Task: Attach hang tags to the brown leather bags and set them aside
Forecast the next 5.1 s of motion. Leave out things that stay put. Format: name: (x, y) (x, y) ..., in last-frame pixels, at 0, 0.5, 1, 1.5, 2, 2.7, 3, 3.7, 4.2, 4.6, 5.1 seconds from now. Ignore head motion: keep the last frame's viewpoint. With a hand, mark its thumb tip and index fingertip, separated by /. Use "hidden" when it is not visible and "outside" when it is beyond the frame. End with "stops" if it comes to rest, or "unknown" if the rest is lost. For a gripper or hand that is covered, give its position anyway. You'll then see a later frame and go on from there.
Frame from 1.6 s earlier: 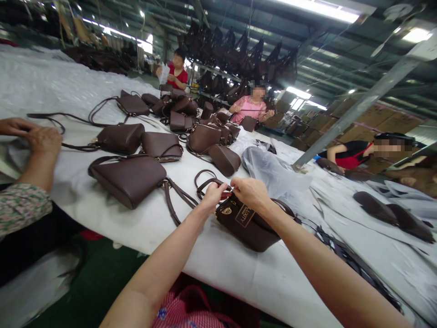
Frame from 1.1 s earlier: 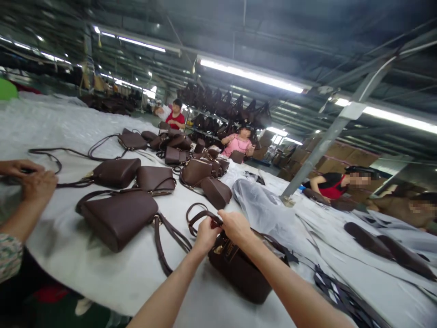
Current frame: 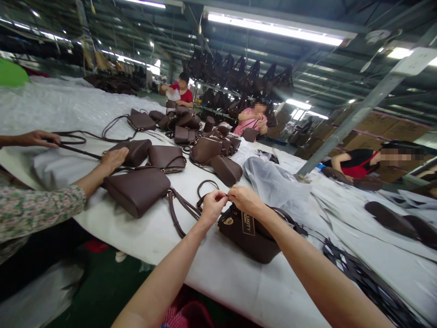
black hang tag with gold lettering: (248, 224) (248, 222) (247, 221) (242, 229) (234, 198) (227, 190) (222, 194) (218, 195) (218, 198) (219, 201) (219, 204)
left hand: (227, 199)/(226, 200) (225, 198)/(226, 198) (225, 202)/(226, 199) (229, 203)/(227, 201) (223, 200)/(221, 204) (212, 189)/(216, 190) (213, 190)/(215, 191) (210, 188)/(215, 194) (215, 199)/(215, 201) (217, 199)/(219, 200) (215, 204)/(222, 199)
right hand: (230, 196)/(230, 201) (231, 196)/(229, 201) (232, 193)/(230, 197) (247, 232)/(234, 219) (241, 202)/(237, 204) (227, 188)/(229, 193) (226, 193)/(225, 195) (223, 197)/(223, 198) (218, 203)/(217, 207) (223, 200)/(220, 201) (220, 202)/(216, 189)

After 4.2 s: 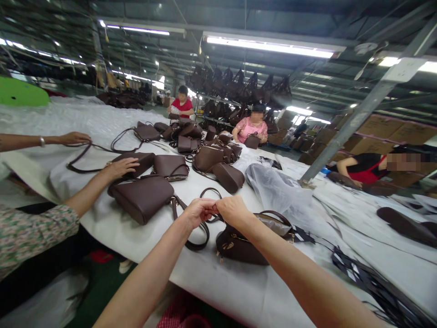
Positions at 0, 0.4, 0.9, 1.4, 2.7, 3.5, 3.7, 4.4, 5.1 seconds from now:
brown leather shoulder bag: (249, 243) (248, 246) (252, 244) (260, 242) (269, 243) (274, 250) (263, 242) (267, 242) (259, 240)
black hang tag with gold lettering: (220, 204) (220, 206) (219, 209) (181, 241) (204, 231) stops
left hand: (218, 205)/(217, 207) (220, 205)/(221, 206) (218, 209)/(224, 205) (176, 236)/(165, 245) (260, 202)/(265, 202) (249, 214)/(250, 210) (241, 205)/(239, 205) (282, 187)/(279, 187) (231, 162)/(232, 165)
right hand: (221, 209)/(220, 213) (225, 206)/(223, 207) (223, 208)/(219, 195) (238, 225)/(232, 209) (279, 214)/(274, 208) (326, 166)/(333, 174) (338, 158)/(325, 157) (346, 160)/(332, 159) (298, 229)/(286, 230)

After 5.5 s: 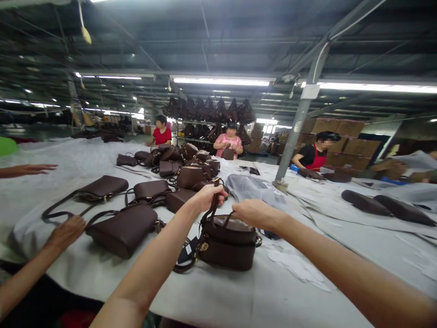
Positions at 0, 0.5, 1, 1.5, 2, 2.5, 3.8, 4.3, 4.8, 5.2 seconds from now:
left hand: (224, 187)/(222, 189) (228, 203)/(221, 203) (222, 184)/(220, 192) (224, 185)/(214, 192) (222, 182)/(219, 191) (194, 176)/(192, 181) (236, 216)/(230, 209) (237, 214)/(236, 207) (228, 212)/(222, 213) (230, 210)/(225, 211)
right hand: (236, 215)/(238, 217) (248, 201)/(250, 205) (248, 190)/(248, 193) (245, 188)/(247, 192) (227, 204)/(224, 206) (256, 202)/(256, 206) (247, 208)/(243, 194) (241, 200)/(232, 195) (298, 248)/(302, 249) (326, 270)/(322, 274)

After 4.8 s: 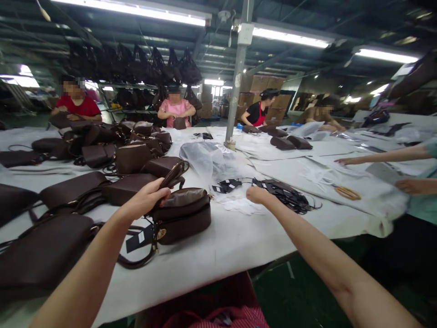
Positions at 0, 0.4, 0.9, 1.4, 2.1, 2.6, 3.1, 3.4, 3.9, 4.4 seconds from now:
brown leather shoulder bag: (182, 217) (185, 216) (185, 218) (180, 221) (171, 227) (174, 224) stops
white serrated paper strip: hidden hidden (269, 182) (240, 206) (196, 209) (177, 200) (178, 190) (176, 190) (172, 191) (177, 180)
left hand: (172, 191)/(168, 194) (174, 189)/(170, 190) (174, 190)/(171, 190) (172, 193)/(169, 192) (164, 186)/(160, 186) (165, 187)/(170, 169) (169, 186)/(164, 167) (166, 181)/(166, 168) (165, 184)/(167, 181) (172, 192)/(176, 191)
right hand: (243, 195)/(246, 195) (261, 202)/(259, 205) (265, 200)/(266, 198) (242, 210)/(237, 212) (172, 195)/(172, 186) (163, 186)/(166, 180) (161, 172)/(166, 173) (157, 171)/(167, 172) (170, 190)/(172, 188) (172, 178)/(171, 180)

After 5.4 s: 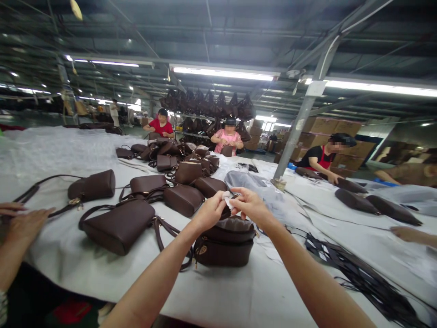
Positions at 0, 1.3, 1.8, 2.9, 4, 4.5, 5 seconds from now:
brown leather shoulder bag: (225, 243) (225, 244) (227, 241) (229, 248) (230, 241) (231, 236) (228, 237)
white serrated paper strip: (228, 200) (227, 215) (232, 212) (229, 183) (220, 185) (228, 190) (239, 202)
left hand: (227, 201)/(229, 202) (225, 215)/(237, 206) (227, 212)/(233, 209) (225, 210)/(233, 200) (223, 204)/(228, 181) (210, 214)/(213, 209) (233, 210)/(237, 211)
right hand: (228, 201)/(228, 191) (232, 204)/(230, 202) (230, 204)/(230, 205) (227, 185)/(222, 181) (223, 206)/(226, 203) (234, 211)/(239, 212) (239, 222)/(243, 224)

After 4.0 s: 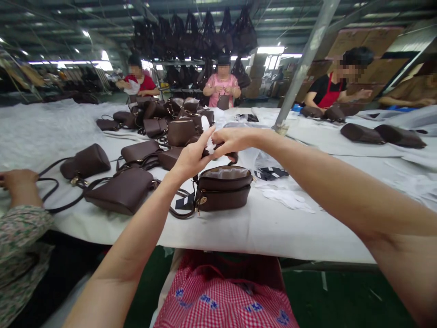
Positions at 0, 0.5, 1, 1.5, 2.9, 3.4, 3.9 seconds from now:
brown leather shoulder bag: (224, 190) (224, 185) (222, 186) (224, 191) (234, 192) (236, 185) (235, 187)
white serrated paper strip: (208, 136) (217, 139) (232, 151) (227, 166) (232, 170) (234, 160) (235, 167)
left hand: (214, 156)/(215, 128) (200, 168)/(203, 163) (225, 160)/(230, 160) (225, 167)/(219, 172) unknown
right hand: (214, 158)/(217, 155) (227, 161)/(231, 161) (232, 171)/(237, 172) (237, 182)/(242, 184) (234, 176)/(237, 179) (234, 168)/(239, 171) (237, 178)/(234, 180)

